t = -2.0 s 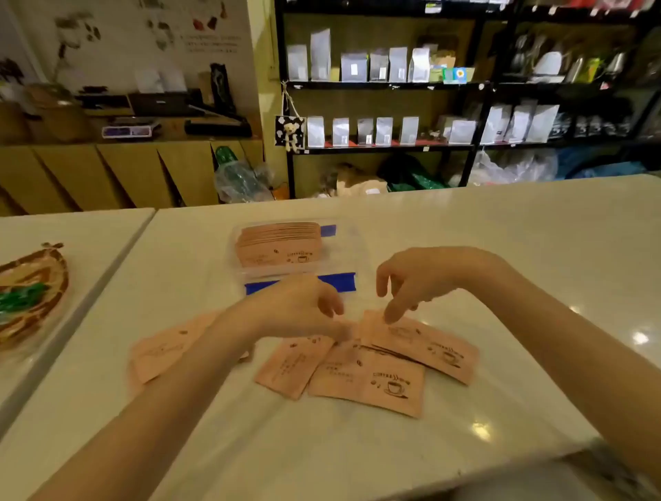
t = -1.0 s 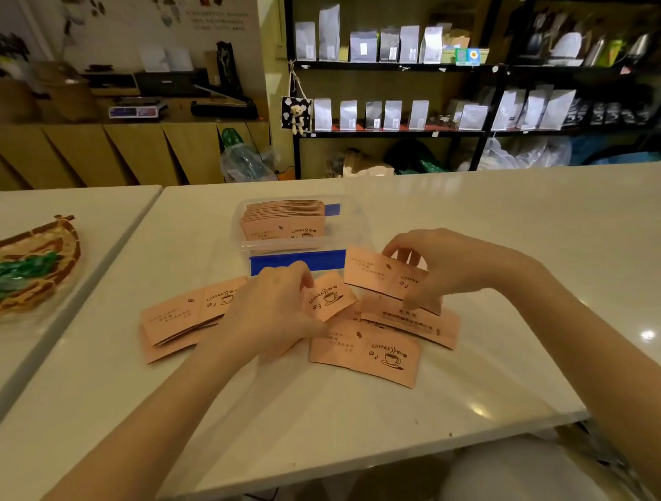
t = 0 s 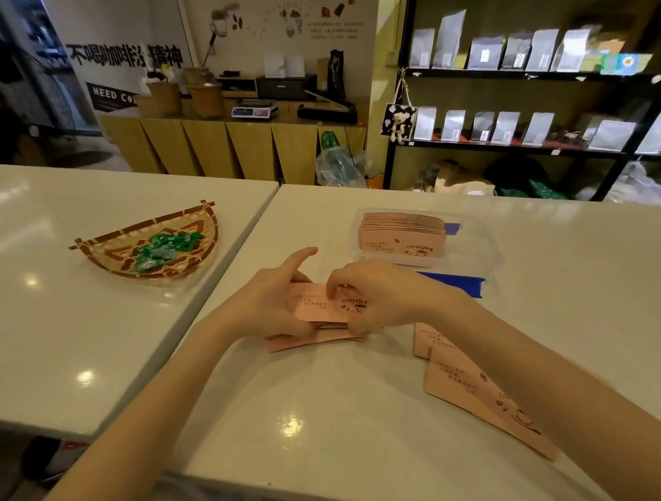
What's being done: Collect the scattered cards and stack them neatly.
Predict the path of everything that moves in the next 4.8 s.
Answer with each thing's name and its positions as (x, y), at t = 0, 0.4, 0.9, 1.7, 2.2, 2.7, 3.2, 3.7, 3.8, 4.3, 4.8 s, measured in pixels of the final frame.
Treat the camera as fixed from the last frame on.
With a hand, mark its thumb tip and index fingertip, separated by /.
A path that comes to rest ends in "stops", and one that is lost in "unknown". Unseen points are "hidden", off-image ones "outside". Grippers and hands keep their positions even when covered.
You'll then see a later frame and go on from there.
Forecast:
brown printed paper card: (483, 399) (483, 399) (483, 399) (470, 374) (339, 301) hidden hidden hidden hidden hidden hidden
brown printed paper card: (533, 366) (533, 366) (533, 366) (513, 320) (383, 280) (331, 300) (335, 301) (334, 304) (334, 304) (334, 304) hidden
brown printed paper card: (434, 339) (434, 339) (434, 339) (434, 339) (434, 339) (434, 339) (434, 339) (434, 339) (434, 339) (467, 347) (412, 298)
left hand: (320, 331)/(322, 246) (346, 331)/(342, 257) (484, 387)/(493, 315) (474, 398)/(490, 336) (336, 325)/(331, 239) (320, 331)/(312, 248) (359, 327)/(354, 264) (468, 372)/(467, 310) (467, 374)/(466, 312) (471, 364)/(466, 304) (415, 316)/(411, 259)
right hand: (344, 324)/(323, 294) (353, 315)/(332, 283) (495, 348)/(482, 301) (514, 344)/(506, 297) (379, 302)/(378, 263) (330, 317)/(319, 285) (357, 313)/(346, 276) (471, 358)/(461, 307) (480, 374)/(471, 318) (489, 378)/(481, 329) (429, 321)/(420, 279)

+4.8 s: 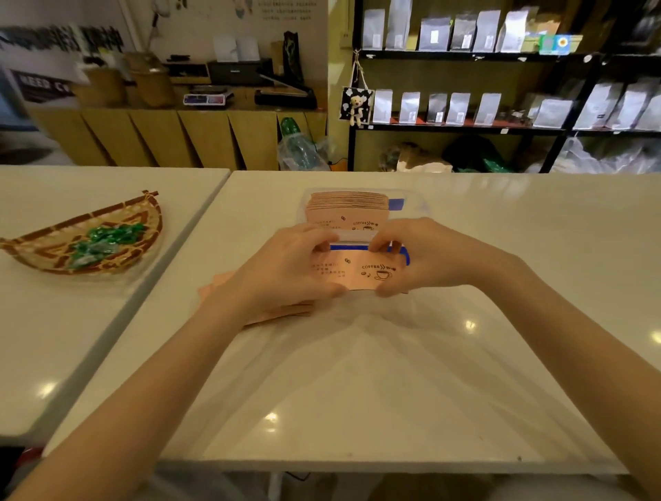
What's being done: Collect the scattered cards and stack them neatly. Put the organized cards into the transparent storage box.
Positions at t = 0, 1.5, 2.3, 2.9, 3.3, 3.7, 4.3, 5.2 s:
stack of brown paper cards: (258, 306) (258, 306) (257, 292) (297, 281) (330, 291) (331, 287) (337, 283) (354, 227)
left hand: (352, 285)/(349, 232) (221, 272)/(201, 310) (242, 276)/(215, 302) (279, 292)/(268, 271) (311, 302)/(300, 274) (333, 316)/(318, 271) (315, 302)/(312, 266) (328, 249)/(337, 223)
right hand: (367, 289)/(360, 251) (322, 264)/(334, 291) (305, 281)/(303, 296) (345, 290)/(329, 261) (364, 308)/(357, 274) (347, 322)/(343, 272) (360, 304)/(362, 272) (387, 251)/(386, 225)

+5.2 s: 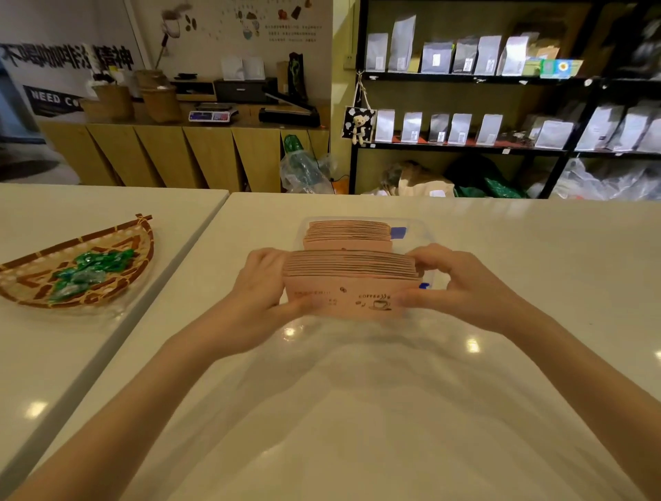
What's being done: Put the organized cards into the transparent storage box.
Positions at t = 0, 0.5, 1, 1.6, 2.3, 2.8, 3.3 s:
stack of brown paper cards: (352, 282) (358, 227) (352, 251) (350, 255) stops
left hand: (324, 292)/(335, 263) (334, 224)/(337, 204) (331, 259)/(324, 238) (325, 260)/(314, 243) (326, 258)/(312, 238) (326, 261)/(313, 238) (326, 261)/(315, 231)
right hand: (389, 294)/(388, 268) (391, 230)/(387, 218) (381, 258)/(378, 239) (372, 262)/(376, 250) (367, 260)/(372, 252) (385, 232)/(387, 222) (383, 232)/(371, 230)

